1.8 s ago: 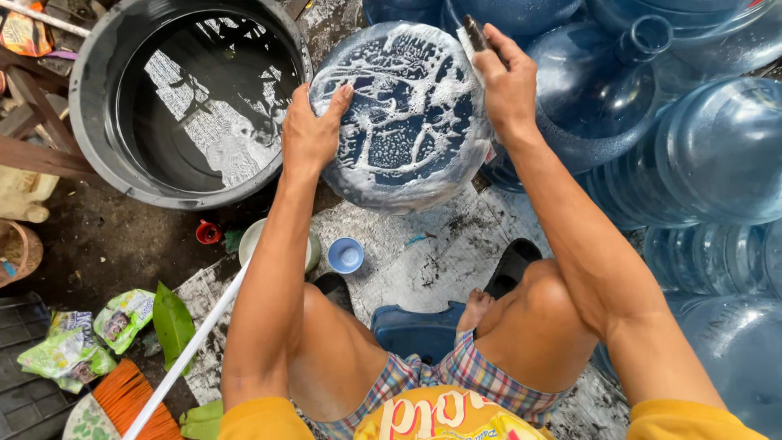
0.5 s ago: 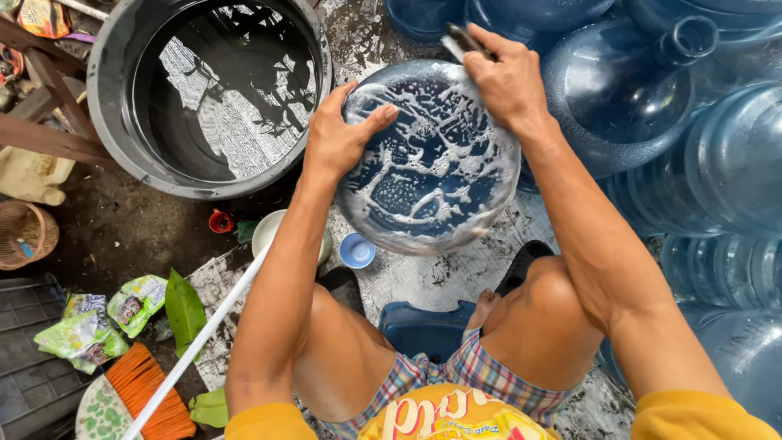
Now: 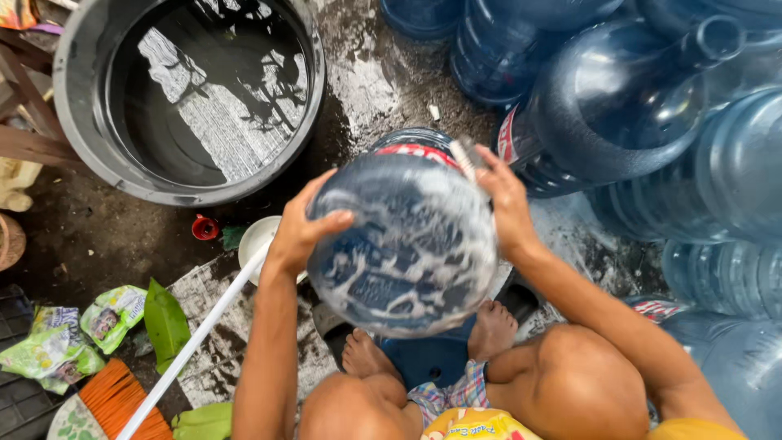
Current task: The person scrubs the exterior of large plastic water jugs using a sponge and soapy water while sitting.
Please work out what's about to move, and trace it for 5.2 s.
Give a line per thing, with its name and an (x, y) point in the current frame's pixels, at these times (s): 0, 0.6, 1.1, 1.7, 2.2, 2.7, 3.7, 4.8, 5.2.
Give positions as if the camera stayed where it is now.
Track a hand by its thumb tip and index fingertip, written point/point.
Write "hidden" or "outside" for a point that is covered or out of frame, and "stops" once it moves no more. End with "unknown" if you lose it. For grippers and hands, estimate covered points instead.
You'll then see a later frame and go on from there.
soapy blue water jug with red Vit label: (403, 232) (455, 234) (444, 226) (417, 170) (421, 172) (412, 171) (408, 178) (398, 201) (389, 201)
dark brown scrub brush: (468, 159) (340, 182) (508, 236) (436, 201) (456, 163) (428, 162) (465, 155) (427, 171) (428, 217)
left hand: (360, 224)/(346, 174) (432, 253)/(412, 213) (389, 275)/(377, 250) (417, 238)/(398, 204) (415, 241)/(404, 208) (410, 244)/(402, 211) (403, 201)/(363, 176) (404, 243)/(394, 222) (386, 242)/(381, 226)
right hand: (478, 174)/(475, 148) (355, 197)/(343, 166) (504, 245)/(525, 231) (429, 223)/(442, 187) (448, 176)/(465, 147) (422, 178)/(431, 145) (461, 164)/(475, 150) (422, 189)/(430, 158) (422, 237)/(425, 204)

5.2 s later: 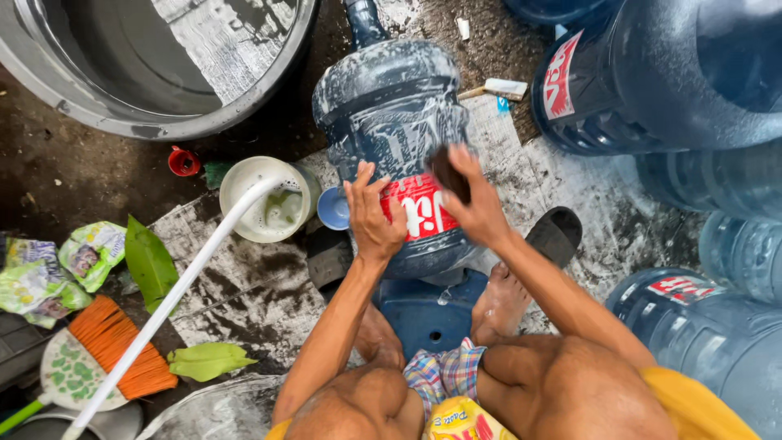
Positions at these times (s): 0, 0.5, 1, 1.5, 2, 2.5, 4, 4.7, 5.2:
soapy blue water jug with red Vit label: (401, 149) (400, 147) (415, 143) (417, 140) (421, 140) (422, 144) (418, 144) stops
dark brown scrub brush: (448, 175) (473, 173) (454, 176) (444, 211) (419, 198) (394, 126) (387, 136) (345, 118) (345, 113)
left hand: (394, 201)/(389, 181) (405, 201)/(397, 180) (407, 190)/(396, 159) (453, 216)/(444, 177) (434, 211)/(404, 167) (418, 151)/(379, 90) (420, 154)/(365, 118) (345, 105)/(322, 129) (365, 99)/(320, 112)
right hand: (440, 199)/(446, 156) (466, 194)/(478, 154) (449, 197)/(460, 154) (434, 230)/(447, 190) (471, 204)/(452, 169) (445, 171)/(441, 137) (415, 196)/(457, 137) (398, 210)/(460, 139) (390, 207)/(454, 140)

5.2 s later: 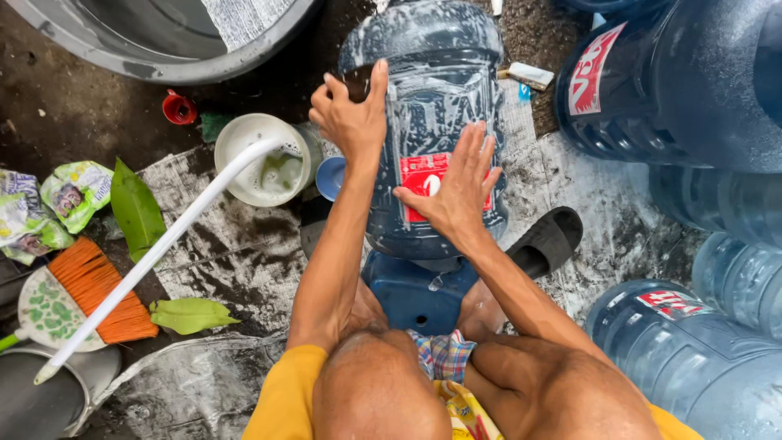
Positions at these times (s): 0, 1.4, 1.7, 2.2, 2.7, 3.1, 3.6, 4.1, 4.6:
soapy blue water jug with red Vit label: (428, 125) (446, 115) (449, 121) (435, 117) (433, 115) (436, 120) (423, 121) (409, 122) (409, 122)
dark brown scrub brush: (358, 82) (519, 65) (519, 66) (483, 76) (483, 76) (515, 89) (459, 133) (468, 131) (493, 134)
left hand: (381, 69)/(331, 77) (479, 222)/(469, 170) (484, 225)/(488, 178) (472, 226)/(475, 176) (469, 227)/(472, 178) (466, 224)/(472, 178) (473, 241)/(478, 220) (469, 255)/(471, 219) (463, 256)/(463, 223)
right hand: (393, 190)/(470, 127) (498, 56)/(534, 57) (515, 54)/(541, 69) (453, 84)/(507, 52) (452, 83)/(499, 52) (478, 92)/(527, 80) (428, 160)/(474, 100) (433, 147)/(482, 105) (463, 147)/(511, 121)

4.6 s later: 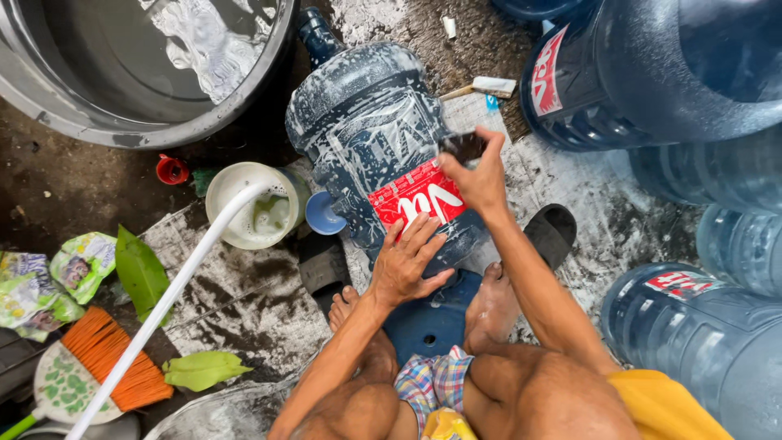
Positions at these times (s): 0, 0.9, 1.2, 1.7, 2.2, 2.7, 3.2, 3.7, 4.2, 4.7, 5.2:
soapy blue water jug with red Vit label: (379, 149) (380, 148) (380, 148) (385, 145) (378, 148) (383, 153) (424, 135) (411, 118) (407, 122) stops
dark brown scrub brush: (462, 147) (469, 204) (474, 206) (484, 202) (475, 191) (480, 169) (527, 154) (500, 172) (443, 183) (496, 151) (506, 167)
left hand: (454, 268)/(447, 236) (460, 265)/(449, 233) (449, 267)/(430, 245) (454, 265)/(433, 242) (445, 273)/(436, 234) (409, 249)/(392, 214) (408, 215)/(369, 187) (468, 228)/(417, 174) (454, 236)/(402, 182) (460, 237)/(406, 184) (451, 238)/(396, 185)
right hand: (435, 164)/(477, 132) (448, 227)/(478, 177) (452, 229)/(484, 183) (464, 218)/(494, 183) (457, 218)/(490, 169) (493, 158)/(472, 161) (544, 149)/(530, 142) (477, 183)/(518, 154) (419, 208)/(460, 149) (488, 156)/(507, 134) (510, 168)/(519, 158)

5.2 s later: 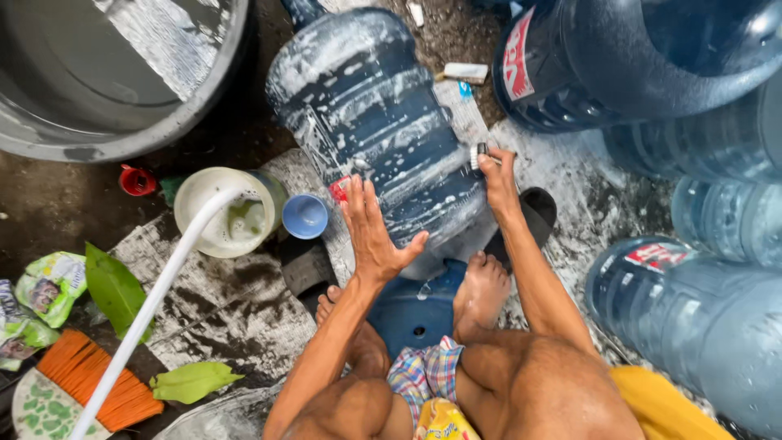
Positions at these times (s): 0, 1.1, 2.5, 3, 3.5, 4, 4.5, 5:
dark brown scrub brush: (480, 156) (466, 186) (431, 210) (432, 147) (432, 146) (428, 157) (447, 133) (450, 124)
left hand: (428, 235)/(368, 184) (397, 222)/(373, 184) (388, 225)/(371, 187) (392, 225)/(372, 191) (409, 218)/(386, 188) (411, 219)/(375, 188) (370, 235)/(342, 203) (365, 238)/(339, 206)
right hand: (484, 158)/(492, 147) (442, 197)/(479, 161) (405, 237)/(443, 174) (401, 170)/(448, 116) (400, 168)/(455, 121) (410, 173)/(450, 115) (435, 142)/(454, 114) (437, 103)/(440, 120)

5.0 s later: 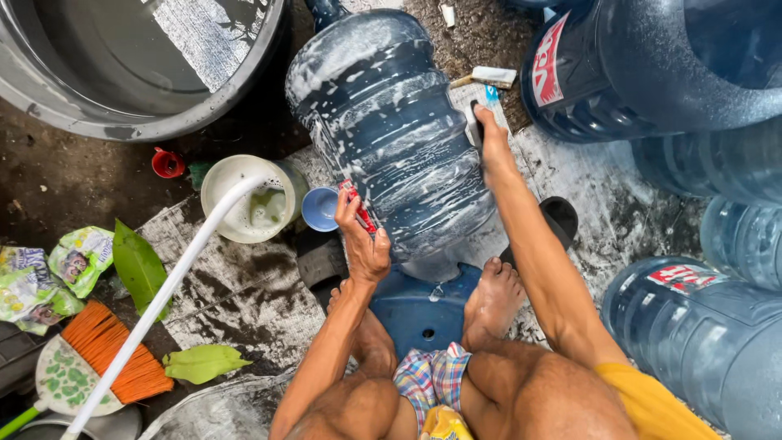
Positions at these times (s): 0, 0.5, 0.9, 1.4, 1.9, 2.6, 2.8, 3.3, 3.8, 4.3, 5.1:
dark brown scrub brush: (475, 125) (443, 136) (438, 143) (432, 157) (387, 113) (438, 60) (371, 121) (426, 100) (385, 122) (363, 164) (413, 90)
left hand: (382, 232)/(359, 199) (374, 232)/(351, 200) (403, 219)/(367, 183) (270, 194)/(272, 198) (399, 150)/(410, 130) (439, 209)/(417, 163) (438, 207)/(415, 174) (428, 209)/(413, 173) (420, 214)/(404, 186) (460, 243)/(461, 205) (452, 243)/(450, 205)
right hand: (464, 102)/(465, 121) (419, 168)/(449, 102) (413, 170)/(452, 108) (408, 188)/(446, 122) (387, 111)/(392, 64) (420, 53)/(463, 34) (359, 152)/(352, 69) (406, 123)/(428, 54) (372, 154)/(367, 66) (368, 203)/(331, 134) (397, 109)/(419, 33)

